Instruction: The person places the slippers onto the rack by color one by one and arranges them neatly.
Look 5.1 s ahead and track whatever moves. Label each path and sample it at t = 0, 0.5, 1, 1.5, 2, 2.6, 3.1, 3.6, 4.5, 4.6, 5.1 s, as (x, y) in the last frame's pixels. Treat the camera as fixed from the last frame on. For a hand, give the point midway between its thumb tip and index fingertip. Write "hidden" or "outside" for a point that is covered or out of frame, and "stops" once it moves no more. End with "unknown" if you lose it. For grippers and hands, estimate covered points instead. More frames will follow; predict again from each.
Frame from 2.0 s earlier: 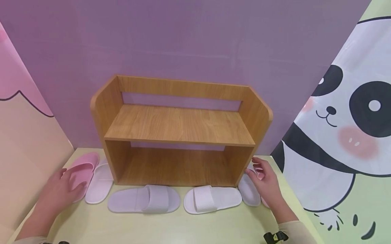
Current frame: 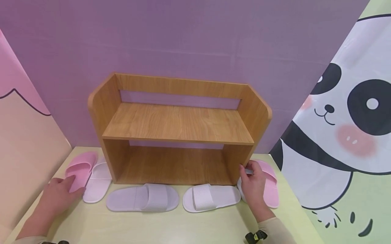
pink slipper: (79, 173) (80, 171) (79, 169) (79, 157) (78, 148) (77, 139) (75, 130) (70, 124) (66, 112) stops
left hand: (91, 178) (90, 180) (88, 176) (90, 166) (90, 160) (90, 153) (89, 145) (86, 140) (82, 131) stops

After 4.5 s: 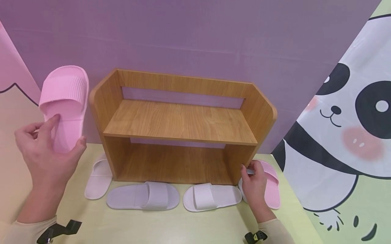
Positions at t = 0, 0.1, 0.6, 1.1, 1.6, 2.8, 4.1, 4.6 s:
pink slipper: (65, 108) (66, 108) (68, 106) (87, 106) (110, 107) (132, 112) (138, 113) (138, 115)
left hand: (83, 128) (84, 128) (85, 127) (102, 126) (121, 126) (139, 124) (147, 122) (148, 125)

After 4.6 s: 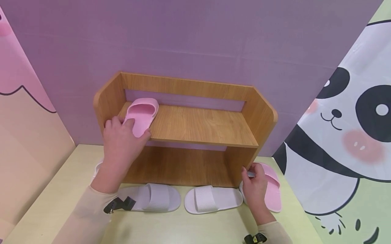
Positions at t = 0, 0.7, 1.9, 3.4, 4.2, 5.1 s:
left hand: (151, 127) (150, 126) (120, 148) (124, 153) stops
right hand: (251, 165) (251, 165) (251, 165) (250, 165) (253, 167) (272, 184)

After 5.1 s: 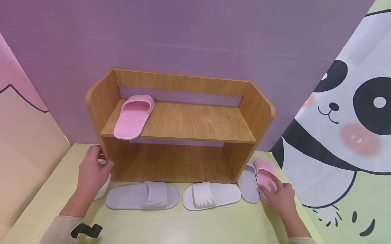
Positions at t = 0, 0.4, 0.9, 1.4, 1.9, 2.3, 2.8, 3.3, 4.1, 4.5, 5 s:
pink slipper: (266, 178) (266, 178) (267, 178) (266, 178) (266, 178) (267, 177) (270, 168) (274, 163) (277, 157) (281, 151) (291, 143)
right hand: (270, 179) (270, 183) (270, 184) (270, 186) (270, 187) (272, 186) (274, 180) (275, 175) (277, 170) (280, 166) (287, 161)

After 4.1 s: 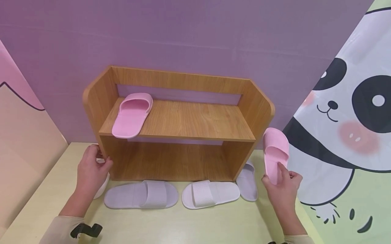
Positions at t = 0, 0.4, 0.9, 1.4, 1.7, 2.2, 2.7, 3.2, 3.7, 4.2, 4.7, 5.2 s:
pink slipper: (276, 155) (281, 150) (291, 142) (298, 134) (292, 131) (273, 129) (251, 124) (223, 120) (203, 116) (185, 115) (177, 116) (172, 115)
right hand: (276, 168) (279, 164) (286, 159) (289, 155) (283, 153) (269, 151) (249, 148) (227, 143) (210, 137) (195, 134) (187, 131) (181, 131)

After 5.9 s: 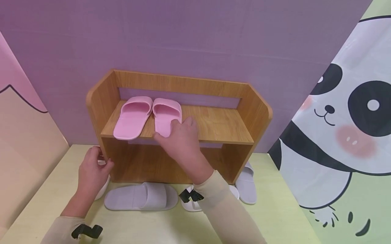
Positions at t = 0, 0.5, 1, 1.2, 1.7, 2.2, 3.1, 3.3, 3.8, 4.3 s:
right hand: (173, 133) (169, 135) (168, 135) (168, 134) (172, 134) (190, 142) (221, 166) (226, 169) (236, 173) (245, 177)

